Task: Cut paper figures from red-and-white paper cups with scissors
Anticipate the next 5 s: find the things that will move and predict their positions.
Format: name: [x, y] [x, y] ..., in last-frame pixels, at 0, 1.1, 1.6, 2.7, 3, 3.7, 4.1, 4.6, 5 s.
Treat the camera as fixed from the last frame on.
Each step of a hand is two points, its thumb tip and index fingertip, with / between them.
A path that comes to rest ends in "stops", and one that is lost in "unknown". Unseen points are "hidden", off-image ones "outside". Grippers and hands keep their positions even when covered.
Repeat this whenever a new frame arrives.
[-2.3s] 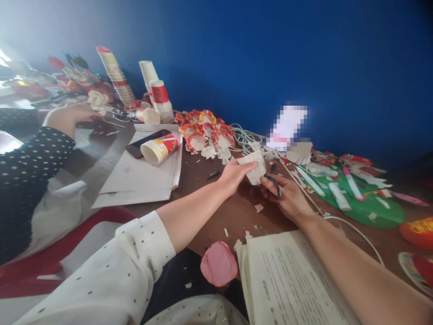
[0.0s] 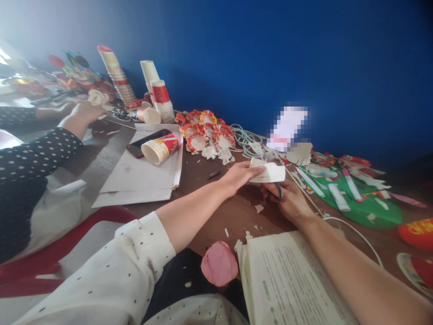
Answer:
white paper cutout: [268, 172] [273, 166] [275, 166] [266, 172] [265, 166] [266, 166] [278, 155] [265, 145] [267, 148]
black-handled scissors: [275, 186] [276, 187] [275, 187] [292, 169] [281, 169] [289, 167] [303, 165] [274, 165] [275, 163]
left hand: [267, 166]/[265, 172] [270, 170]/[260, 197] [270, 169]/[259, 196] [260, 173]/[260, 169] [264, 165]/[259, 165] [266, 174]/[264, 168] [276, 163]/[274, 160] [264, 152]/[263, 151] [268, 154]/[266, 151]
right hand: [263, 183]/[263, 188] [263, 183]/[265, 189] [261, 182]/[264, 190] [276, 171]/[283, 162] [266, 175]/[272, 166] [276, 170]/[281, 163] [288, 163]/[291, 161] [269, 172]/[265, 170] [271, 170]/[266, 172]

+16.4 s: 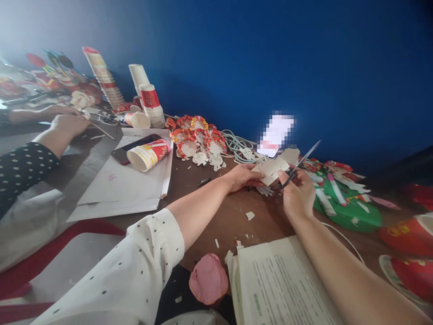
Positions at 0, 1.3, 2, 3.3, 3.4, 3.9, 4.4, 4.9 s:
white paper cutout: [271, 170] [274, 167] [262, 171] [257, 166] [257, 166] [256, 165] [257, 168] [256, 169]
black-handled scissors: [296, 168] [293, 168] [278, 174] [268, 174] stops
left hand: [268, 176]/[268, 171] [267, 169]/[261, 171] [262, 165]/[257, 165] [263, 164]/[261, 164] [263, 164]/[261, 164] [263, 163]/[260, 164] [264, 167]/[263, 168] [265, 167]/[263, 168]
right hand: [279, 170]/[284, 165] [277, 172]/[283, 167] [265, 177]/[272, 167] [262, 179]/[263, 180] [262, 180]/[262, 180] [260, 181]/[260, 181] [265, 180]/[261, 180] [264, 181]/[262, 185]

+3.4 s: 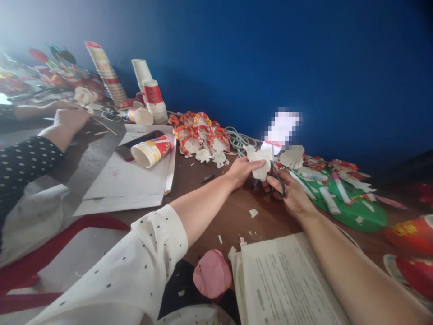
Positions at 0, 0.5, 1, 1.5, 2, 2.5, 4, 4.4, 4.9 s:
left hand: [268, 161]/[265, 161] [267, 160]/[264, 161] [269, 164]/[267, 165] [270, 165]/[267, 165] [268, 168]/[265, 163] [269, 167]/[264, 164] [263, 170]/[260, 168] stops
right hand: [266, 177]/[266, 177] [264, 179]/[264, 178] [269, 177]/[265, 178] [268, 179]/[265, 183] [266, 180]/[265, 186] [267, 180]/[264, 184] [264, 184]/[259, 182] stops

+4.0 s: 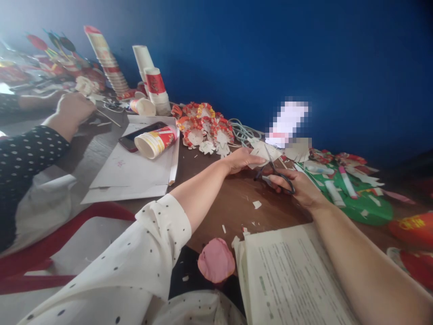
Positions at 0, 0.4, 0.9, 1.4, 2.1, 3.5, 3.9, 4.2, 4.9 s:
white paper cutout: [265, 153] [265, 154] [265, 154] [265, 154] [262, 161] [265, 161] [268, 161] stops
black-handled scissors: [273, 169] [273, 169] [273, 169] [273, 169] [274, 168] [277, 169] [278, 170] [281, 174] [281, 175]
right hand: [269, 176]/[263, 174] [269, 177]/[263, 174] [269, 177]/[264, 175] [269, 177]/[263, 174] [269, 174]/[269, 181] [272, 176]/[273, 183] stops

